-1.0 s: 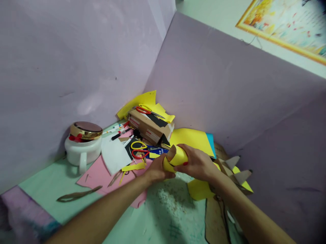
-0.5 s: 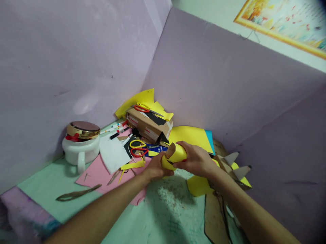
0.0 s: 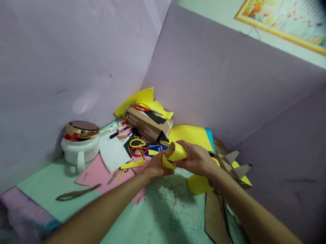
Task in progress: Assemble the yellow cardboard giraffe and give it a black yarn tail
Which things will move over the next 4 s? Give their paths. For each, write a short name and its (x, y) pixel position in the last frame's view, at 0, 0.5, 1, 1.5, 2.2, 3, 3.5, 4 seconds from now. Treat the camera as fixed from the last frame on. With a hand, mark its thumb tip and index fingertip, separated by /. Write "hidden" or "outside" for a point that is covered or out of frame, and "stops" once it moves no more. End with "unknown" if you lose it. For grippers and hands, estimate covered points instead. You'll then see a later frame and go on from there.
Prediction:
yellow cardboard giraffe with red spots: (202, 164) (197, 162) (195, 158) (203, 159) (198, 159) (199, 161) (199, 161) (194, 160)
left hand: (173, 163)/(171, 156) (176, 171)/(173, 155) (168, 154)/(160, 137) (197, 138)/(186, 129) (182, 141)/(175, 124) (159, 175)/(155, 178) (160, 172)/(155, 162) (168, 173)/(165, 158)
right hand: (176, 162)/(175, 146) (180, 169)/(182, 140) (174, 194)/(178, 175) (167, 164)/(173, 150) (172, 180)/(178, 162) outside (243, 229)/(239, 211) (201, 186)/(203, 175)

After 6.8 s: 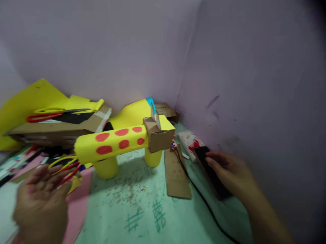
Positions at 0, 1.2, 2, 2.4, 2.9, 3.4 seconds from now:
yellow cardboard giraffe with red spots: (128, 140) (128, 140) (128, 140) (128, 141) (130, 139) (129, 130)
right hand: (208, 158)/(205, 156) (182, 166)/(180, 164) (178, 168)/(177, 164) (158, 164)/(159, 145) (150, 161)/(150, 151) (152, 156)/(151, 147)

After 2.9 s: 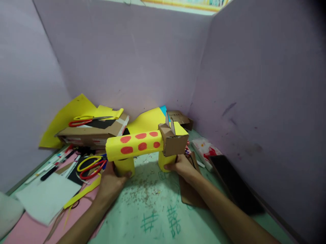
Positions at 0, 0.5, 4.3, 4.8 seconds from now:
yellow cardboard giraffe with red spots: (147, 143) (147, 134) (150, 139) (150, 139)
bundle of black yarn: hidden hidden (52, 175) (99, 191)
left hand: (131, 169)/(122, 158) (129, 162)/(123, 150) (42, 151)/(38, 150) (65, 186)/(75, 178)
right hand: (164, 165)/(164, 156) (167, 160)/(166, 151) (121, 174)/(94, 200) unknown

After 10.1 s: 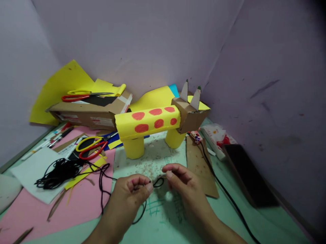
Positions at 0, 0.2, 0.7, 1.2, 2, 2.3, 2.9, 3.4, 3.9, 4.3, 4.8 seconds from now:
left hand: (155, 184)/(150, 190) (154, 185)/(152, 190) (156, 183)/(152, 194) (154, 185)/(153, 188) (156, 185)/(152, 187) (158, 185)/(151, 184) (163, 206)/(164, 201) (163, 201)/(156, 203) (165, 203)/(162, 192) (163, 191)/(163, 186) (168, 199)/(160, 209)
right hand: (166, 172)/(163, 171) (162, 187)/(155, 178) (159, 189)/(151, 186) (154, 185)/(155, 186) (153, 186)/(154, 187) (152, 190)/(152, 191) (159, 215)/(154, 212) (161, 204)/(155, 208) (160, 201)/(158, 202) (171, 175)/(164, 173) (174, 171)/(170, 173)

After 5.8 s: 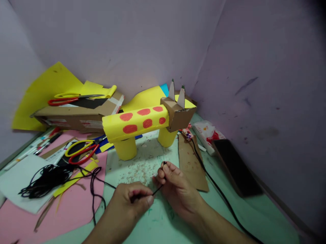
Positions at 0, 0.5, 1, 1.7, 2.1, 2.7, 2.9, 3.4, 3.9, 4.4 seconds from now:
left hand: (155, 197)/(151, 207) (146, 189)/(147, 197) (145, 191)/(152, 189) (147, 191)/(151, 198) (152, 196)/(155, 199) (147, 193)/(144, 207) (147, 189)/(145, 203) (135, 176)/(137, 174) (144, 189)/(145, 190) (154, 195)/(145, 186)
right hand: (164, 168)/(164, 170) (147, 186)/(150, 185) (144, 194)/(147, 193) (143, 198)/(147, 196) (144, 201)/(144, 202) (141, 201)/(144, 188) (145, 194)/(141, 188) (148, 185)/(150, 189) (148, 194)/(150, 192) (144, 200)/(145, 196)

